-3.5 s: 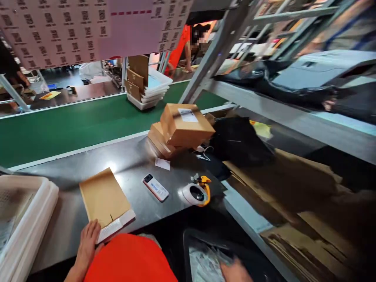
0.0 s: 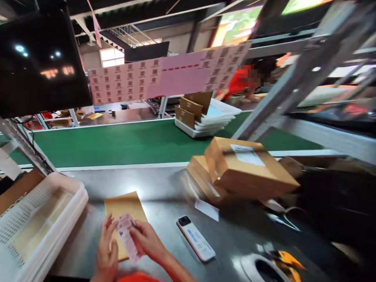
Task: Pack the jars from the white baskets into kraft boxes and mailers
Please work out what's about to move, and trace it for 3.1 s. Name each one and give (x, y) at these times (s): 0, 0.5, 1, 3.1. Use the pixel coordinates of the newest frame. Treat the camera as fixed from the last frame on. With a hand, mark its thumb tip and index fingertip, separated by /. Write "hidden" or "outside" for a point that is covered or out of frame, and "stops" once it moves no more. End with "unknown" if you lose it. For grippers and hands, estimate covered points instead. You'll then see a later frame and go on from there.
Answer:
white shipping label: (129, 237) (141, 261) (141, 263) (106, 253)
left hand: (118, 237)/(120, 222) (132, 231)/(132, 233) (135, 238)/(135, 240) (96, 248)/(96, 253)
right hand: (127, 227)/(127, 235) (136, 233)/(133, 234) (137, 238)/(132, 239) (146, 237)/(143, 237)

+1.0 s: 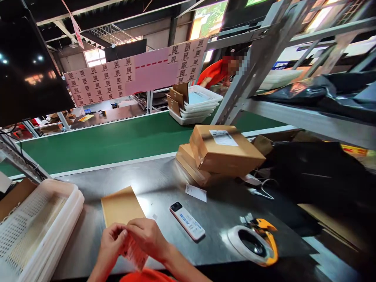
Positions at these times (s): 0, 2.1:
white shipping label: (134, 251) (104, 250)
left hand: (127, 229)/(128, 231) (94, 248)/(95, 252)
right hand: (128, 228)/(125, 230) (137, 226)/(135, 227)

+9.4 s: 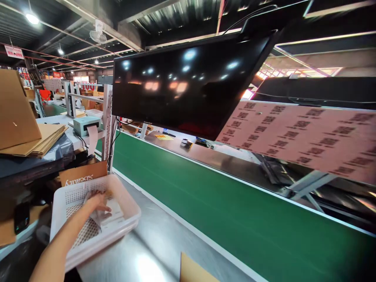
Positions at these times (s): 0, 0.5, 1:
bunch of white printed packets: (110, 213) (103, 214) outside
left hand: (108, 212)/(107, 194) (112, 200)/(108, 198) (142, 264)/(140, 249)

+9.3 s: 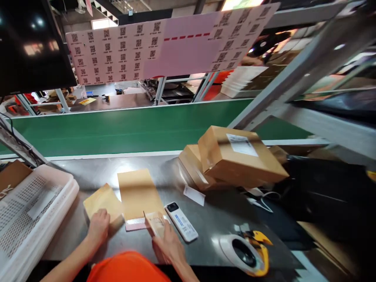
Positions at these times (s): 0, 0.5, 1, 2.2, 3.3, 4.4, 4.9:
small tan pouch: (103, 206) (104, 216) (104, 217) (102, 218) (95, 212) (105, 231) (100, 211)
bunch of white printed packets: (156, 225) (155, 224) (155, 224) (154, 224) (128, 246) (120, 221) (122, 225)
left hand: (103, 222)/(108, 220) (111, 242)/(110, 241) (112, 242)/(113, 243) (119, 232)/(119, 234) (108, 223)/(111, 227) (107, 215)/(111, 219) (114, 223)/(119, 215)
right hand: (159, 236)/(161, 218) (157, 235)/(162, 220) (157, 236)/(163, 221) (158, 237)/(163, 220) (138, 256)/(127, 233) (127, 238)/(121, 214) (125, 238)/(121, 220)

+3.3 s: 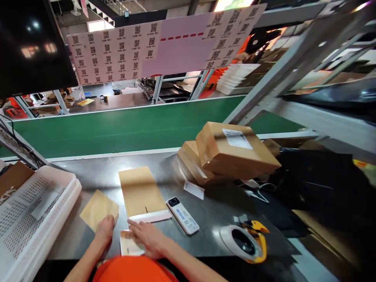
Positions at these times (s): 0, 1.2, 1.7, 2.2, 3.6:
small tan pouch: (99, 211) (109, 229) (103, 209) (100, 232) (107, 204)
bunch of white printed packets: (132, 243) (124, 218) (126, 222) hidden (127, 220)
left hand: (112, 222)/(114, 225) (110, 214)/(115, 217) (117, 220)/(122, 212) (109, 222)/(116, 217) (125, 222)/(125, 219)
right hand: (142, 252)/(130, 230) (131, 235)/(124, 211) (129, 235)/(124, 217) unknown

